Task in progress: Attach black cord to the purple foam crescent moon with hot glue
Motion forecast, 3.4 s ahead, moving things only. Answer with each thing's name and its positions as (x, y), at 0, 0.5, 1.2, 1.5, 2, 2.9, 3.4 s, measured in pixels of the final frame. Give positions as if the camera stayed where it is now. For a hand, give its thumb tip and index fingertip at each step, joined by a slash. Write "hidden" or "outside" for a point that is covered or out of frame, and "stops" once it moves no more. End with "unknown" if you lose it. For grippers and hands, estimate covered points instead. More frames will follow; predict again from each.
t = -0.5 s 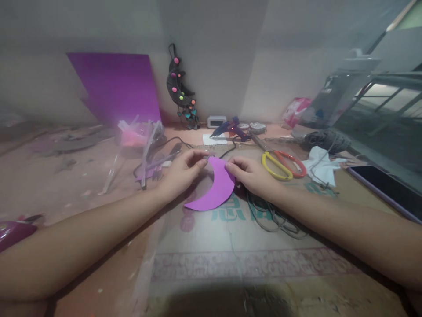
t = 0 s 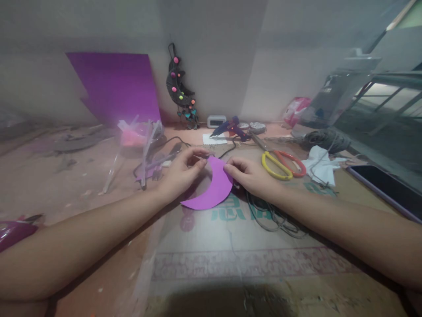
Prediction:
purple foam crescent moon: (218, 188) (230, 159) (226, 166) (220, 168) (228, 186) (232, 190) (233, 190)
blue hot glue gun: (230, 129) (230, 129) (230, 129) (230, 129) (230, 129) (230, 120) (223, 130)
dark cord: (270, 217) (270, 211) (273, 220) (273, 221) (277, 209) stops
right hand: (224, 167)/(231, 178) (243, 146)/(244, 154) (226, 184)/(226, 185) (228, 181)/(221, 179) (253, 138)/(249, 132) (230, 131)/(234, 137) (222, 141)/(225, 143)

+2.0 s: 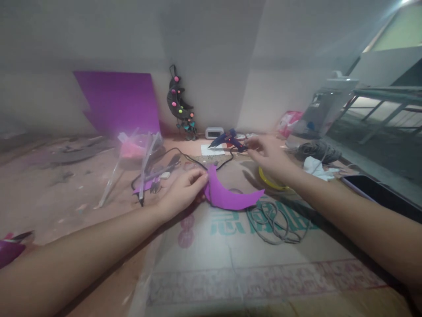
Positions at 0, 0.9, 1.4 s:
left hand: (210, 175)/(206, 187) (213, 185)/(210, 190) (214, 185)/(212, 191)
right hand: (249, 150)/(245, 144) (228, 143)/(231, 148) (219, 152)/(222, 154)

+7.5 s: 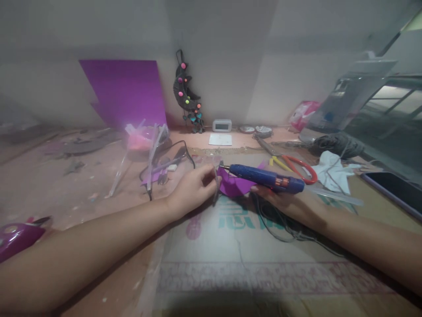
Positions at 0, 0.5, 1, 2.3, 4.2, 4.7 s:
purple foam crescent moon: (235, 186) (235, 186) (233, 181) (239, 185) (234, 196) (237, 212)
blue hot glue gun: hidden (264, 177) (272, 175) (236, 131) stops
dark cord: (280, 224) (281, 224) (281, 224) (287, 221) (301, 207) (230, 170)
left hand: (220, 179)/(216, 186) (220, 179)/(217, 185) (223, 174)/(216, 182) (223, 175)/(216, 181) (218, 168)/(212, 170) (224, 173)/(216, 181)

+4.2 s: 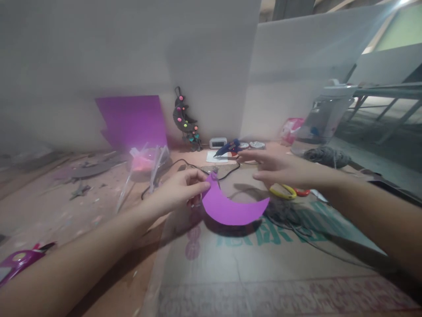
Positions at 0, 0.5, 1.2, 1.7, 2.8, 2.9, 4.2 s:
purple foam crescent moon: (229, 212) (233, 228) (240, 231) (239, 228) (240, 232) (240, 233) (241, 240)
dark cord: (290, 220) (225, 187) (222, 192) (223, 191) (223, 192) (223, 192) (224, 196)
left hand: (212, 186)/(208, 188) (219, 191)/(213, 198) (223, 195)/(218, 199) (221, 194)/(215, 199) (223, 195)/(217, 201) (223, 196)/(217, 201) (225, 202)/(220, 207)
right hand: (252, 176)/(239, 157) (229, 190)/(225, 190) (221, 205)/(225, 202) (226, 191)/(232, 194) (224, 197)/(221, 183) (224, 198)/(220, 186) (224, 196)/(225, 195)

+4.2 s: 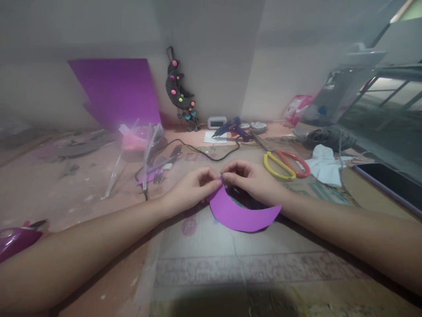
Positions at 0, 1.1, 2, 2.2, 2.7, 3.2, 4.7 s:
purple foam crescent moon: (238, 218) (239, 217) (237, 207) (236, 207) (236, 208) (237, 214) (238, 213)
left hand: (223, 182)/(217, 187) (223, 179)/(218, 185) stops
right hand: (222, 175)/(223, 175) (222, 172)/(222, 173) (224, 173)/(227, 176) (226, 170)/(226, 178) (224, 171)/(230, 173) (225, 169)/(229, 184) (224, 174)/(225, 183)

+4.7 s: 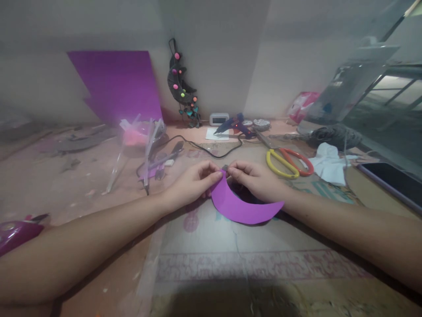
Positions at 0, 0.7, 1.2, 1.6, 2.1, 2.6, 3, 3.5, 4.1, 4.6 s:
purple foam crescent moon: (240, 210) (247, 207) (246, 204) (245, 208) (244, 210) stops
right hand: (226, 171)/(227, 180) (227, 170)/(231, 180) (223, 177)/(226, 179) (224, 181)/(227, 184) (225, 180)/(227, 183) (224, 182)/(228, 184) (224, 181)/(228, 185) (224, 181)/(228, 185) (227, 175)/(227, 176) (229, 171)/(233, 186)

